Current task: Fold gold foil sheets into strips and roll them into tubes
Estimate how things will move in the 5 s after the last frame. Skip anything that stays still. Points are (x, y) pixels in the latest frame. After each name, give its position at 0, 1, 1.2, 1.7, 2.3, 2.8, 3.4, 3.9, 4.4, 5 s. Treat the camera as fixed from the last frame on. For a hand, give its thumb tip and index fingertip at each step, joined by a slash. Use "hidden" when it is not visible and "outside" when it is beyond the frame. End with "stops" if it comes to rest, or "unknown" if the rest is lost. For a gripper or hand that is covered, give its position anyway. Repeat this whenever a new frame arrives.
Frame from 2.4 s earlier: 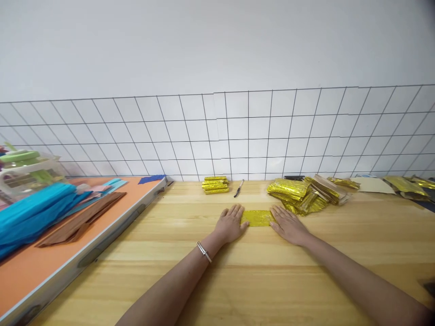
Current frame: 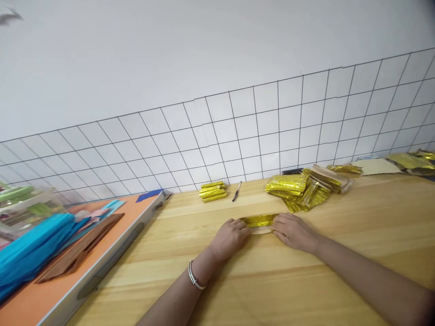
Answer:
gold foil sheet: (259, 223) (262, 222) (263, 225) (260, 223) (260, 225) (258, 227) (256, 226) (257, 234) (254, 244) (249, 244)
left hand: (249, 234)/(248, 237) (250, 239)/(251, 240) (249, 241)/(257, 237) (248, 238)/(248, 237) (246, 230)/(244, 232) (247, 232)/(253, 219) (256, 238)/(253, 233) (260, 249)/(254, 243) (255, 278)/(257, 268) (252, 280)/(252, 249)

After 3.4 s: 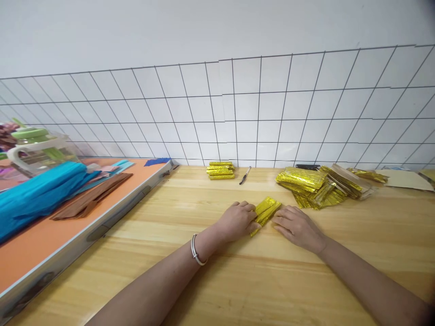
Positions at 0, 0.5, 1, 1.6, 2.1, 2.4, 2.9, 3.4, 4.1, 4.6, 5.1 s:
gold foil sheet: (262, 215) (263, 223) (259, 231) (254, 231) (253, 231) (251, 231) (250, 232) stops
left hand: (261, 226)/(258, 221) (264, 237)/(258, 230) (256, 264)/(258, 255) (253, 265)/(255, 235) (254, 263)/(253, 232) (253, 264)/(249, 233) (254, 266)/(246, 237) (255, 265)/(253, 233) (251, 255)/(241, 243) (246, 252)/(245, 226) (245, 248)/(243, 221)
right hand: (279, 226)/(272, 222) (275, 236)/(268, 232) (274, 240)/(266, 233) (266, 262)/(256, 229) (266, 261)/(255, 230) (267, 260)/(259, 220) (267, 262)/(256, 227) (267, 264)/(253, 230) (267, 264)/(252, 234) (255, 237)/(254, 236) (255, 236)/(248, 228)

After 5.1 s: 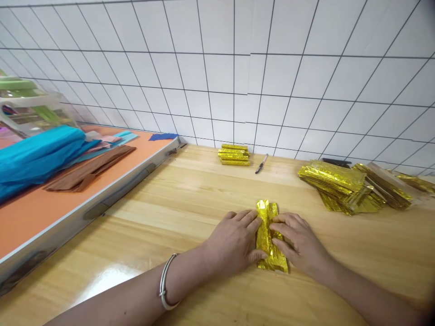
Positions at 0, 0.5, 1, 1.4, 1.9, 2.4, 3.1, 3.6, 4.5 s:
left hand: (269, 257)/(265, 221) (273, 263)/(273, 225) (275, 263)/(270, 225) (271, 251)/(264, 228) (266, 247)/(259, 228) (266, 249)/(262, 223) (261, 246)/(251, 236) (259, 245)/(252, 235) (258, 247)/(254, 236)
right hand: (277, 240)/(269, 229) (275, 245)/(269, 236) (275, 247)/(267, 235) (278, 239)/(268, 221) (276, 237)/(270, 217) (271, 243)/(266, 219) stops

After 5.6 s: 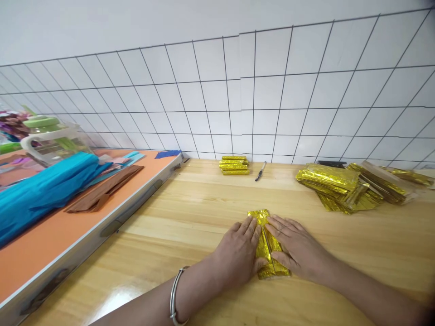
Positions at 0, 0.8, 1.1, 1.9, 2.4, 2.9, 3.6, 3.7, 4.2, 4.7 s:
left hand: (270, 261)/(262, 227) (269, 261)/(262, 226) (269, 263)/(260, 227) (261, 266)/(259, 236) (255, 259)/(253, 249) (267, 268)/(268, 247) (265, 268)/(274, 250) (266, 268)/(275, 251) (267, 268)/(273, 253) (274, 269)/(266, 260)
right hand: (274, 254)/(266, 226) (274, 255)/(264, 230) (274, 254)/(262, 230) (273, 258)/(261, 232) (274, 264)/(262, 232) (274, 275)/(266, 222) (281, 244)/(270, 226) (281, 246)/(270, 229) (279, 249)/(268, 233) (280, 255)/(268, 240)

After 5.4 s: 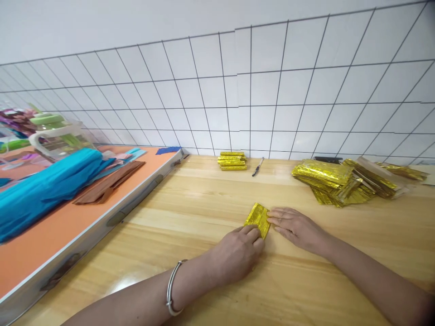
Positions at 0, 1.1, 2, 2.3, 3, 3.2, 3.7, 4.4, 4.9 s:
gold foil sheet: (256, 225) (248, 245) (259, 231) (259, 226) (258, 231) (259, 233) (259, 234) (261, 231) (262, 228)
left hand: (261, 257)/(260, 252) outside/(260, 269) (294, 322)/(280, 256) outside/(281, 257) outside/(281, 259) outside/(283, 265) (264, 274)/(261, 264) (262, 253)/(277, 250) (258, 254)/(278, 254)
right hand: (278, 230)/(266, 223) (244, 226)/(240, 206) (238, 211)/(233, 196) (237, 199)/(235, 191) (241, 200)/(241, 188) (235, 213)/(236, 193) (234, 211)/(236, 192) (234, 211)/(236, 193) (236, 207)/(235, 194)

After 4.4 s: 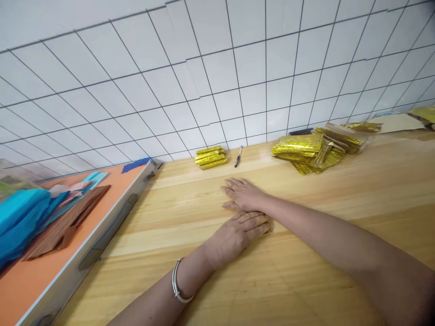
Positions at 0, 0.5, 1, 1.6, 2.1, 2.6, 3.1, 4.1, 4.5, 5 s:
gold foil sheet: (254, 216) (255, 213) (252, 210) (251, 206) (249, 211) (253, 213) stops
left hand: (259, 236)/(272, 228) (255, 239)/(273, 232) (263, 250)/(276, 235) (265, 262)/(273, 231) (267, 272)/(271, 229) (259, 283)/(264, 246) (247, 221)/(244, 205) (245, 237)/(242, 191) (248, 217)/(252, 212) (255, 231)/(263, 225)
right hand: (224, 206)/(222, 187) (224, 201)/(222, 189) (242, 199)/(239, 186) (234, 178)/(235, 175) (252, 210)/(239, 198) (254, 218)/(240, 197) (256, 224)/(239, 194) (260, 228)/(240, 192) (261, 229)/(241, 190) (265, 229)/(245, 192)

